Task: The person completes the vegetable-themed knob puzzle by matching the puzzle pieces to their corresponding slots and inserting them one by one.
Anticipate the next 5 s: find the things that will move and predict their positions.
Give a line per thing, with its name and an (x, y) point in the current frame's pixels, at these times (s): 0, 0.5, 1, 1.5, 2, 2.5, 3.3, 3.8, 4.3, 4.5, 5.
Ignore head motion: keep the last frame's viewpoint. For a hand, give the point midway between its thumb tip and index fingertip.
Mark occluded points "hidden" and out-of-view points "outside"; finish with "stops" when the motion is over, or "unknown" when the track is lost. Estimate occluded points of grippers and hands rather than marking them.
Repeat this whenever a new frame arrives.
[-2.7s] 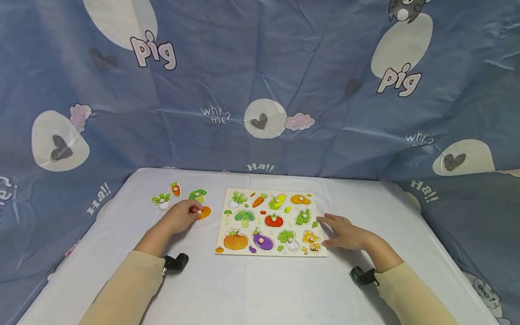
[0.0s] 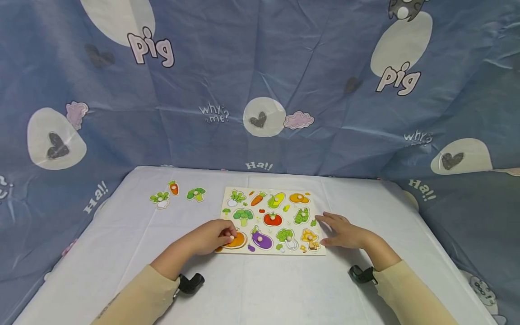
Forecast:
left hand: (228, 239) (230, 239) (230, 239) (228, 236) (220, 224) (208, 206) (196, 191) stops

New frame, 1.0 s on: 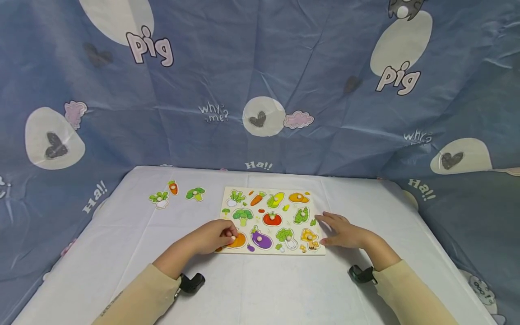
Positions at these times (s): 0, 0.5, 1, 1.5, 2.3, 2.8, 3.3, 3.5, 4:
left hand: (229, 239) (228, 236) (220, 224) (207, 206) (195, 191) stops

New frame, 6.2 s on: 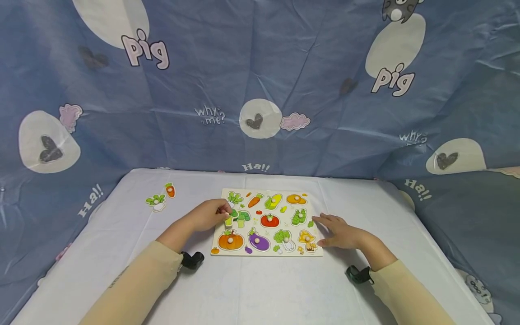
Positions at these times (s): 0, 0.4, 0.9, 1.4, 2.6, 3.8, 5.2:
green broccoli puzzle piece: (229, 216) (237, 216) stops
left hand: (224, 215) (232, 215) (237, 215) (237, 217) (235, 216) (197, 198) (154, 200)

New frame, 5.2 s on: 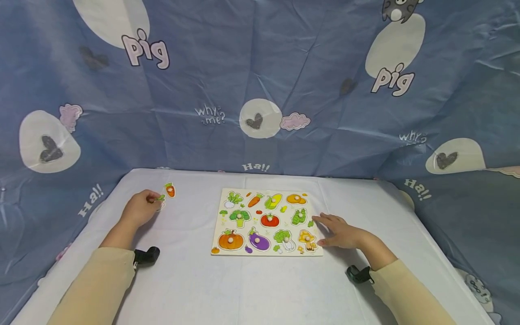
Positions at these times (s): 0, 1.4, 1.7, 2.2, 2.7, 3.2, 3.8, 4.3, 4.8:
white radish puzzle piece with green leaves: (158, 201) (163, 204) (168, 205) (177, 208) (191, 209) (205, 207) (221, 201) (230, 200) (232, 200)
left hand: (155, 200) (157, 202) (164, 204) (173, 207) (187, 209) (200, 207) (216, 201) (225, 199) (228, 200)

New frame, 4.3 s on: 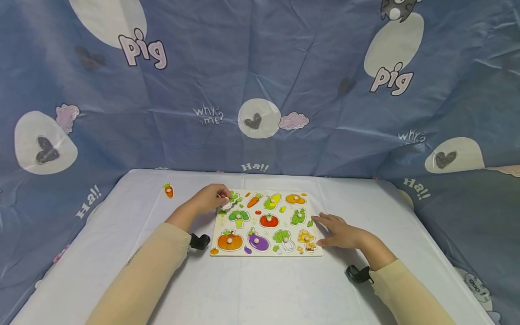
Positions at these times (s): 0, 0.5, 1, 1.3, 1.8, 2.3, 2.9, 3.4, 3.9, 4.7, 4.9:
left hand: (224, 199) (227, 201) (227, 200) (226, 200) (226, 200) (219, 201) (191, 193) (173, 190) (164, 189) stops

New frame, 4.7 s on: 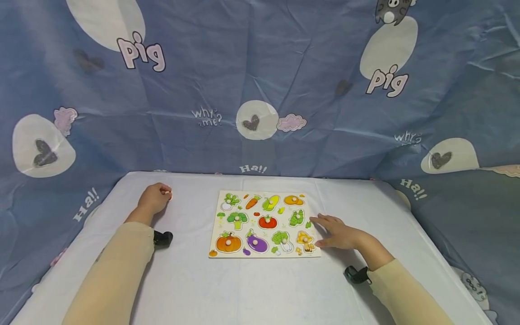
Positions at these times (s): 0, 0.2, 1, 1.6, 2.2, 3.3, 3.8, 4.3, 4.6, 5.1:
orange carrot puzzle piece: (167, 192) (168, 194) (176, 198) (190, 204) (207, 206) (234, 204) (244, 203) (250, 202) (252, 202) hidden
left hand: (165, 193) (164, 194) (173, 197) (186, 202) (203, 206) (230, 203) (240, 202) (246, 202) (247, 202) unknown

